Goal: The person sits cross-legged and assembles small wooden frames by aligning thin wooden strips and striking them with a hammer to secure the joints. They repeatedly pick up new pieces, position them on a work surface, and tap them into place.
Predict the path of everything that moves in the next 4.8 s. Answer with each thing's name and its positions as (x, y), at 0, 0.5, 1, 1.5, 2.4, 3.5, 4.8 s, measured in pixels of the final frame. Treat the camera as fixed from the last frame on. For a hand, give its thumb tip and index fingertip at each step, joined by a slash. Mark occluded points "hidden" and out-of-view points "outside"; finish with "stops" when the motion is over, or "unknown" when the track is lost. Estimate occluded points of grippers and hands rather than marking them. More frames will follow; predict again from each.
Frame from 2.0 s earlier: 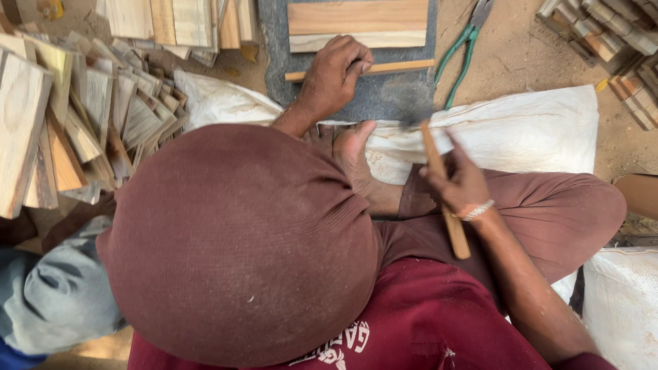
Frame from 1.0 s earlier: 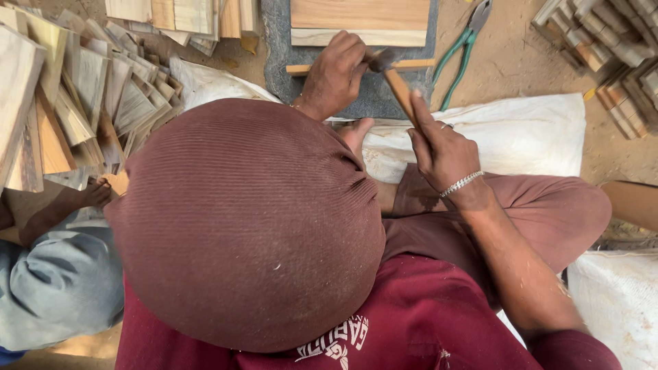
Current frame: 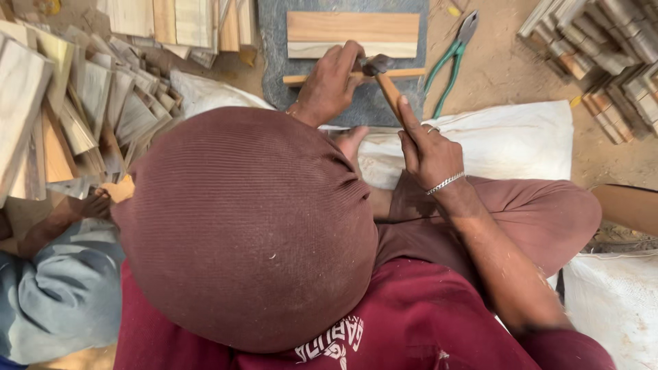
claw hammer with wooden handle: (392, 95) (416, 81) (382, 86) (413, 69) (424, 58) (446, 37) (416, 101)
wide orange plank with a knot: (357, 76) (354, 93) (353, 94) (355, 88) (356, 92) (363, 93) (365, 83)
narrow pale wooden strip: (355, 49) (355, 49) (355, 49) (355, 49) (355, 49) (366, 50) (369, 71)
left hand: (362, 75)/(361, 56) (355, 101)/(352, 77) (357, 107)/(353, 88) (356, 96)/(352, 80) (319, 79)/(301, 56) (342, 89)/(331, 41) (315, 70)/(319, 65)
right hand: (408, 137)/(412, 100) (411, 124)/(427, 84) (388, 125)/(397, 88) (399, 107)/(414, 91) (400, 87)/(419, 72) (435, 69)/(445, 61) (422, 136)/(434, 128)

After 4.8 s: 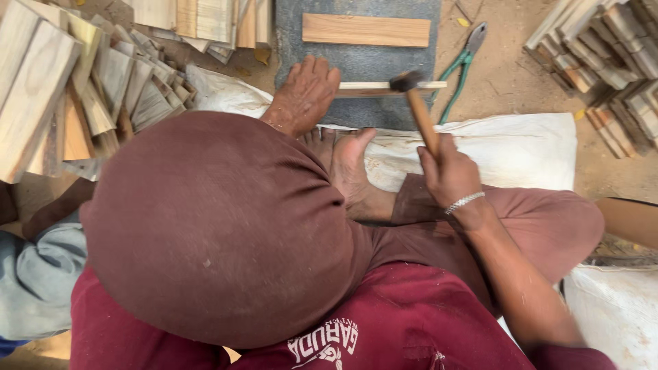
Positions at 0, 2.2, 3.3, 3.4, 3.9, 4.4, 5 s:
claw hammer with wooden handle: (419, 113) (411, 92) (419, 110) (419, 112) (432, 118) (424, 116) (465, 136)
narrow pale wooden strip: (370, 85) (326, 92) (374, 88) (373, 87) (371, 87) (374, 93) (371, 87)
left hand: (321, 80)/(326, 75) outside (371, 81)/(370, 81) (372, 82)/(370, 82) (374, 87)/(371, 87) (373, 85)/(371, 86) (370, 89)/(372, 63)
right hand: (424, 148)/(436, 141) (411, 153)/(424, 148) (411, 141)/(428, 141) (412, 142)/(428, 142) (421, 150)/(433, 143) (422, 152)/(435, 148) (429, 154)/(436, 147)

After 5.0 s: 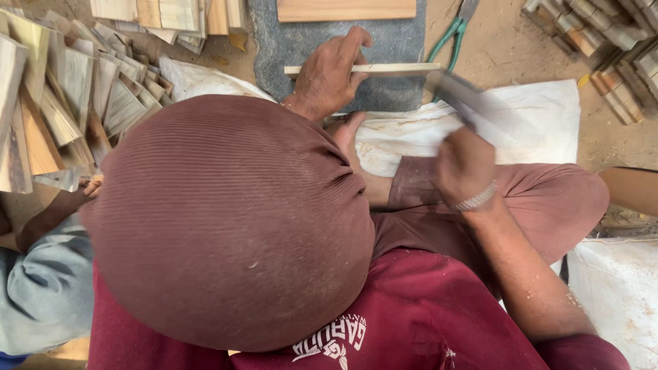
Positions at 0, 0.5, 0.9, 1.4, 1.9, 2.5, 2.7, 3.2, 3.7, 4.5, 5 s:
claw hammer with wooden handle: (468, 115) (432, 73) (432, 104) (418, 71) (420, 58) (420, 34) (422, 35) (421, 38) (422, 36) (420, 38) (478, 40)
wide orange plank with a knot: (372, 76) (369, 77) (363, 85) (357, 94) (351, 89) (352, 85) (353, 85) (354, 86) (355, 87) (356, 89) (360, 90)
narrow pale wooden strip: (368, 68) (366, 71) (367, 69) (357, 66) (358, 63) (351, 57) (351, 58) (352, 58) (353, 59) (354, 60) (359, 61)
orange-brown wooden plank: (347, 9) (347, 9) (347, 9) (347, 9) (351, 5) (351, 25) (352, 24) (353, 26) (354, 27) (352, 27) (358, 27)
left hand: (366, 71)/(368, 42) (364, 71)/(363, 48) (365, 75)/(369, 53) (354, 79)/(350, 59) (348, 44)/(347, 7) (305, 57)/(290, 28) (304, 58)/(289, 28) (304, 58)/(292, 31) (306, 58)/(293, 33) (355, 114)/(348, 52) (354, 113)/(349, 54)
right hand: (431, 136)/(437, 128) (424, 117)/(436, 123) (425, 132)/(438, 128) (410, 103)/(424, 107) (402, 93)/(412, 95) (397, 66)/(414, 45) (400, 66)/(418, 47) (400, 65)/(418, 46) (400, 66)/(418, 48) (400, 67)/(418, 50) outside

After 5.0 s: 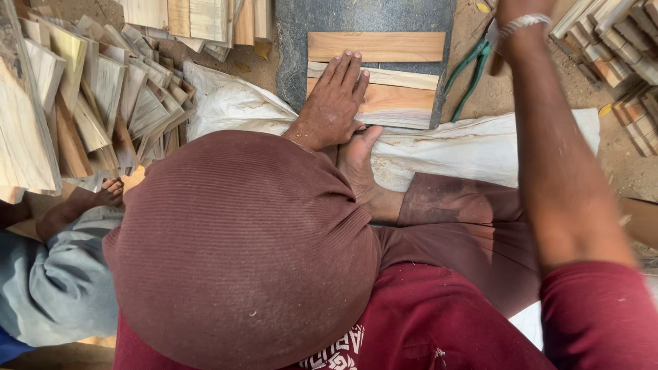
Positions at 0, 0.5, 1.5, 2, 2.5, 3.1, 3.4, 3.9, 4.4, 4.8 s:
claw hammer with wooden handle: (498, 60) (428, 19) (546, 146) (586, 137) (461, 106) (395, 97) (423, 172) (427, 186) stops
wide orange plank with a knot: (374, 106) (371, 109) (379, 74) (378, 66) (372, 35) (370, 31) (370, 31) (370, 36) outside outside
narrow pale wooden strip: (374, 76) (373, 80) (386, 65) (387, 56) (372, 66) (369, 62) (368, 60) (363, 68) (636, 188) hidden
orange-brown wooden plank: (375, 46) (372, 53) (400, 53) (397, 47) (372, 87) (369, 84) (367, 82) (362, 91) (628, 210) hidden
left hand: (366, 128)/(365, 70) (361, 129)/(363, 74) (324, 61)/(335, 48) (322, 70)/(335, 47) (344, 105)/(341, 55) (353, 100)/(350, 59) (330, 72)/(305, 30) (325, 62)/(302, 32) (370, 96)/(374, 72) (328, 101)/(332, 80)
right hand: outside/(483, 8) (460, 31)/(462, 20) (474, 120)/(485, 112) (501, 126)/(510, 111) (445, 138)/(478, 102) (401, 133)/(412, 93) (413, 178)/(423, 149) (418, 72)/(450, 63) outside outside

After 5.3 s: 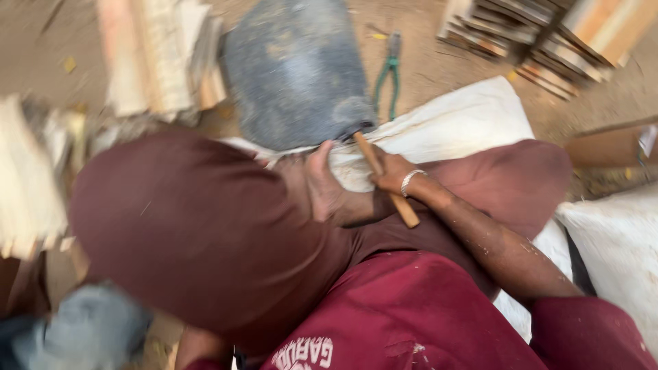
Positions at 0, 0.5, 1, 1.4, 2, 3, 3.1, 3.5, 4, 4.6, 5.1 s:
claw hammer with wooden handle: (381, 173) hidden hidden hidden hidden (343, 180) stops
wide pinkish wooden plank: (123, 57) hidden hidden hidden hidden hidden hidden (110, 80) (198, 58) (264, 57) (270, 38)
narrow tan wooden strip: (154, 53) hidden hidden hidden hidden hidden hidden (126, 75) (212, 50) (283, 65) (280, 58)
cream saw-marked wooden strip: (173, 51) hidden hidden hidden hidden hidden hidden (130, 60) (223, 39) (298, 65) (286, 75)
left hand: (246, 191)/(245, 183) (221, 239)/(222, 233) (231, 235)/(236, 232) (236, 236)/(242, 238) (249, 268)/(258, 273) (128, 64)/(107, 67) unknown
right hand: (368, 178)/(373, 144) (396, 170)/(402, 131) (326, 216)/(330, 192) (309, 200)/(314, 181) (340, 191)/(346, 175) (300, 155)/(305, 137) (252, 122)/(256, 102) (166, 87)/(178, 58) (262, 87)/(271, 51) (302, 114)/(310, 76) (319, 61)/(324, 10)

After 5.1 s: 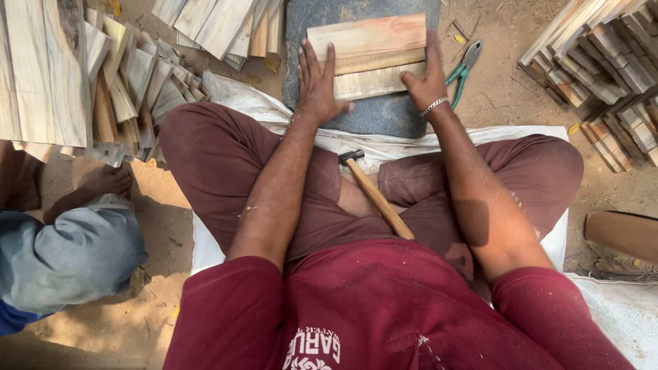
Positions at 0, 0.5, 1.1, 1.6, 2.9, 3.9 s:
claw hammer with wooden handle: (374, 193) (374, 193) (374, 193) (374, 193) (374, 193) (470, 108)
wide pinkish wooden plank: (366, 36) (369, 26) (379, 30) stops
narrow tan wooden strip: (370, 62) (371, 49) (391, 46) stops
cream saw-marked wooden strip: (372, 81) (371, 72) (389, 67) stops
left hand: (351, 113)/(326, 46) (348, 88)/(313, 37) (366, 51)/(348, 25) outside (373, 37)/(371, 35) (386, 58)/(385, 61)
right hand: (403, 77)/(431, 30) (401, 86)/(437, 34) (421, 75)/(434, 58) (420, 72)/(434, 55) (422, 73)/(434, 61) (449, 137)/(461, 115)

